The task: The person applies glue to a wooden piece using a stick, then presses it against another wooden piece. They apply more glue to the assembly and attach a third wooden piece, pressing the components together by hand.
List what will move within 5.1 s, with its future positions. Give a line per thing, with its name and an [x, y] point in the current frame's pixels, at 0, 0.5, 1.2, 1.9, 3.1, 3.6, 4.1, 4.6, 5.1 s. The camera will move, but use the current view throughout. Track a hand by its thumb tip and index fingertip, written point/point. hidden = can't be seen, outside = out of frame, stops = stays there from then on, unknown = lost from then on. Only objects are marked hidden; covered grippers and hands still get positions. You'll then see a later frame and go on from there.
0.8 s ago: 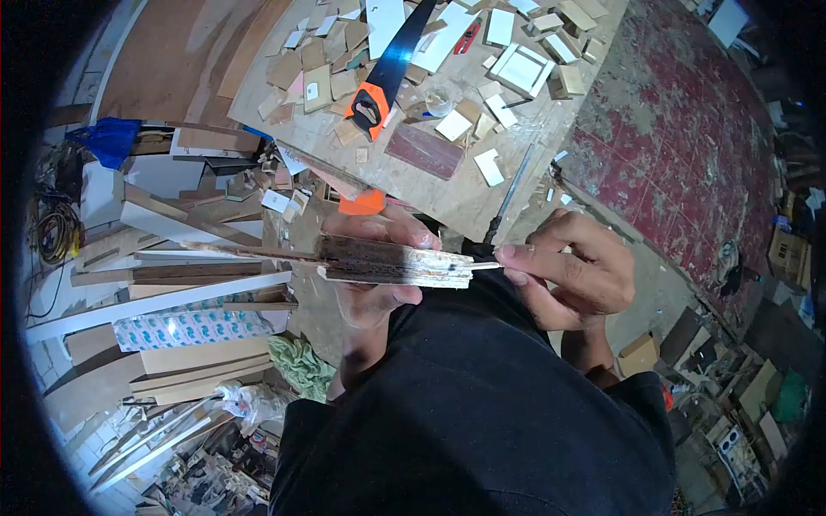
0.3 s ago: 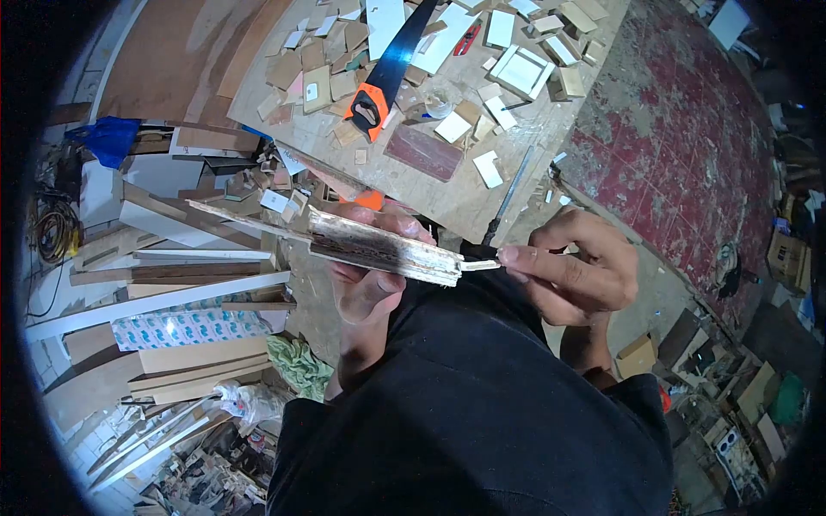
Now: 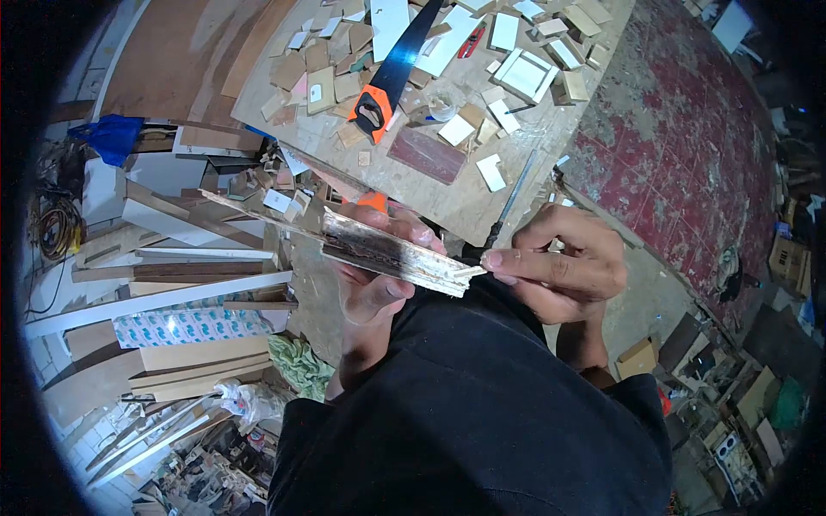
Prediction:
knife-shaped layered wooden assembly: [361, 245] [376, 289] [366, 302] [385, 296] [397, 295] [398, 297] [397, 305] [378, 285] [370, 287]
thin wooden glue stick: [478, 271] [517, 253] [506, 285] [491, 286] [504, 285] [506, 288] [505, 297] [511, 292] [522, 290]
left hand: [399, 302]/[366, 212] [432, 325]/[401, 262] [365, 324]/[416, 259] [415, 269]/[416, 228] [420, 276]/[438, 248] [438, 288]/[461, 272] [415, 272]/[433, 260] [436, 286]/[428, 245] [411, 278]/[398, 245]
right hand: [510, 271]/[495, 257] [486, 295]/[493, 234] [482, 286]/[471, 245] [471, 293]/[460, 243] [478, 285]/[467, 238] [481, 285]/[470, 241] [480, 293]/[467, 243] [473, 299]/[463, 241] [478, 289]/[467, 238]

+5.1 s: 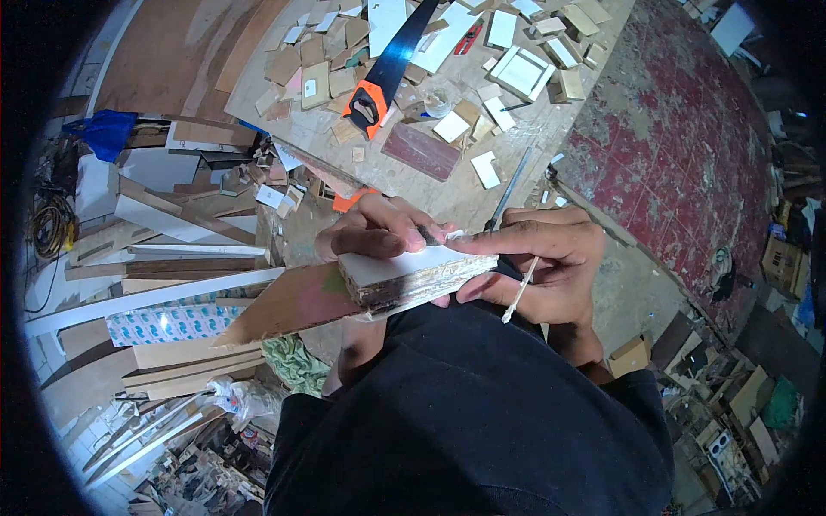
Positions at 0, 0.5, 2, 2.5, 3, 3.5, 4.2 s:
knife-shaped layered wooden assembly: [366, 286] [365, 254] [427, 237] [424, 227] [402, 230] [348, 228] [289, 184]
thin wooden glue stick: [520, 290] [476, 257] [488, 238] [467, 246] [479, 185] [511, 154] [463, 94]
left hand: [408, 277]/[395, 244] [438, 307]/[401, 225] [437, 297]/[444, 244] [432, 244]/[443, 226] [400, 247]/[415, 223] [353, 252]/[350, 224] [289, 206]/[292, 185]
right hand: [475, 288]/[465, 237] [505, 257]/[505, 250] [507, 228]/[497, 218] [472, 240]/[468, 233] [488, 191]/[486, 191] [518, 155]/[519, 153] [454, 97]/[461, 84]

